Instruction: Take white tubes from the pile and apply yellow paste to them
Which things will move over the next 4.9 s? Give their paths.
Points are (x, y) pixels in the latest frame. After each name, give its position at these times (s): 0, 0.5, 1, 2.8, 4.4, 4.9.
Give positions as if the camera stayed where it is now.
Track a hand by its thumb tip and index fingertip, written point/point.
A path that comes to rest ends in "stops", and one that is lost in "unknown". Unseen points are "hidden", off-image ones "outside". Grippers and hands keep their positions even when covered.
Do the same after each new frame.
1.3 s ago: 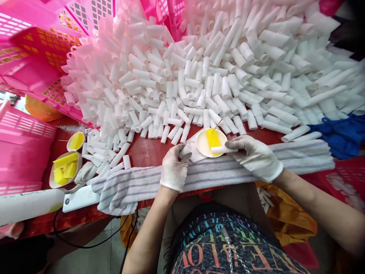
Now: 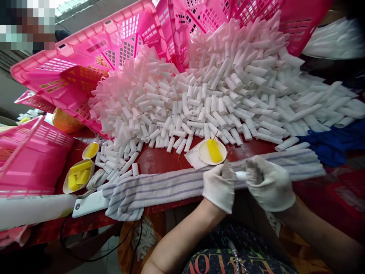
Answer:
white tube: hidden hidden (240, 138) (222, 162) hidden hidden
white tube: hidden hidden (165, 136) (163, 145) hidden hidden
white tube: hidden hidden hidden (176, 162) (176, 162) (197, 153)
left hand: (234, 161)/(233, 180) (178, 147)/(181, 143) (170, 143)/(169, 137) (168, 145)/(164, 142) unknown

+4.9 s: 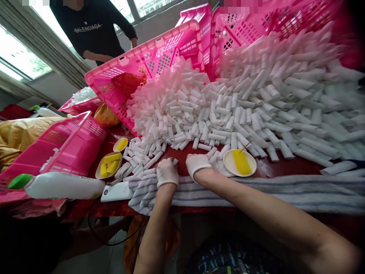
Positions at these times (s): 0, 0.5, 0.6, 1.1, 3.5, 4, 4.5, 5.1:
white tube: (220, 160) (249, 154) (246, 158) (245, 164) hidden hidden hidden hidden
white tube: hidden hidden hidden hidden hidden hidden (249, 153) (246, 163)
white tube: hidden hidden hidden hidden hidden hidden (192, 149) (212, 156)

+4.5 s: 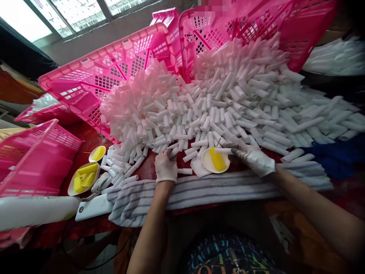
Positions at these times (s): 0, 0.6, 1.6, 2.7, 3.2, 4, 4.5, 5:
white tube: (224, 151) (222, 161) hidden (239, 190) hidden hidden hidden hidden
white tube: (173, 152) (191, 158) (205, 166) hidden hidden hidden hidden hidden
white tube: hidden hidden hidden hidden hidden (221, 155) (221, 161) (224, 165)
left hand: (173, 156)/(172, 149) (194, 160)/(190, 155) (214, 167)/(204, 162) unknown
right hand: (229, 147)/(222, 147) (227, 163)/(224, 156) unknown

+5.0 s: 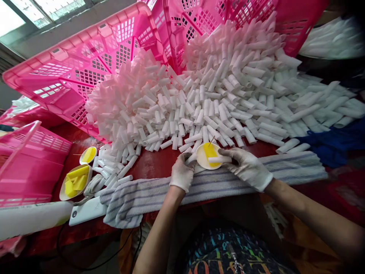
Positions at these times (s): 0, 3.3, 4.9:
white tube: hidden (192, 163) (243, 188)
left hand: (195, 160)/(191, 154) (196, 165)/(195, 156) (247, 179)/(248, 189)

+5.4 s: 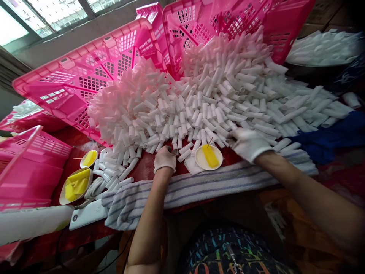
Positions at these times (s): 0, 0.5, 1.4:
white tube: hidden (174, 152) (191, 156)
left hand: (175, 149)/(171, 148) (177, 155)/(175, 149) (195, 160)/(191, 153)

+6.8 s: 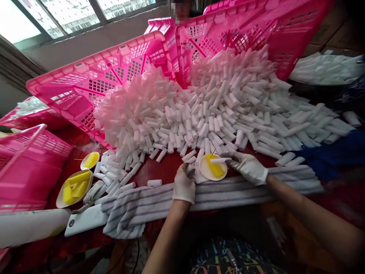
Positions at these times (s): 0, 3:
left hand: (192, 171)/(189, 163) (186, 154)/(184, 153)

